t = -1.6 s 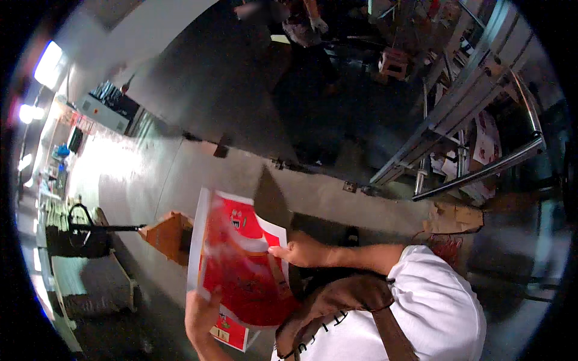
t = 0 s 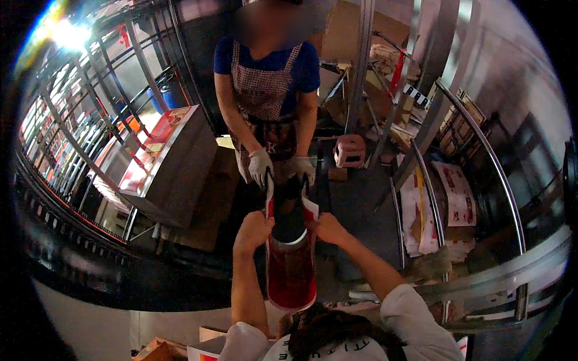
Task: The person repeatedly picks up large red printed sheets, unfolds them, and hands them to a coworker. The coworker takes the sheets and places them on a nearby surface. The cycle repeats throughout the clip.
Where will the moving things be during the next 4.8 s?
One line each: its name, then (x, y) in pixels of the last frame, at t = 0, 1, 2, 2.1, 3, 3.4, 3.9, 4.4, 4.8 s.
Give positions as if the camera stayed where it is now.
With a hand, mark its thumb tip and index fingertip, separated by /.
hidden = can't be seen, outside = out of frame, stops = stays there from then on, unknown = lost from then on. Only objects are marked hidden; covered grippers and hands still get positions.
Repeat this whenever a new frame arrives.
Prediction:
bunch of large red printed sheets: (291, 275) (259, 223) stops
left hand: (270, 222)/(262, 223) (296, 354)/(297, 351) outside outside outside outside outside outside outside
right hand: (310, 226)/(309, 228) (312, 303)/(314, 304) outside unknown

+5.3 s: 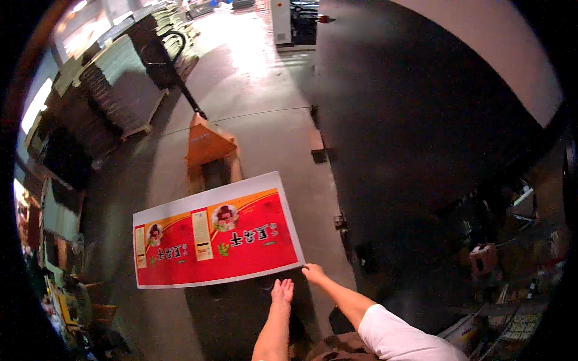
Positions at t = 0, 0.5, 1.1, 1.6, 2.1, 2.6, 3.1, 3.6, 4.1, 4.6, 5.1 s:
bunch of large red printed sheets: (204, 236) (207, 240) (210, 239) (208, 239) (200, 231) (195, 235) (174, 227) (186, 228) (181, 236) (184, 247) (193, 220)
left hand: (276, 280)/(281, 281) (270, 281)/(274, 281) (272, 282)/(282, 283) (253, 277)/(260, 274) (248, 285)/(255, 285) (148, 278)/(144, 279) (132, 260)/(134, 264) (135, 248)/(136, 251) (103, 215)/(110, 214) (101, 223)/(103, 223) (113, 229)/(115, 230)
right hand: (302, 270)/(307, 264) (301, 269)/(306, 264) (298, 264)/(301, 265) (293, 267)/(292, 274) (297, 273)/(295, 277) (305, 272)/(306, 274) (292, 268)/(295, 272) (237, 250)/(245, 260) (232, 215)/(232, 217) (302, 224)/(297, 225) (289, 237)/(285, 243)

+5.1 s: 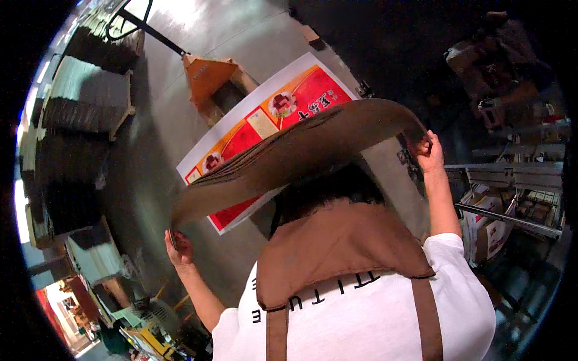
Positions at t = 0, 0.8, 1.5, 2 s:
bunch of large red printed sheets: (294, 152) (421, 120) (432, 140) (441, 163)
left hand: (168, 235)/(173, 235) (152, 174)/(153, 164) (345, 104)/(332, 103) (427, 139)/(417, 136)
right hand: (430, 134)/(429, 141) (483, 143)/(481, 148) (481, 133)/(479, 139) (461, 147)/(459, 155)

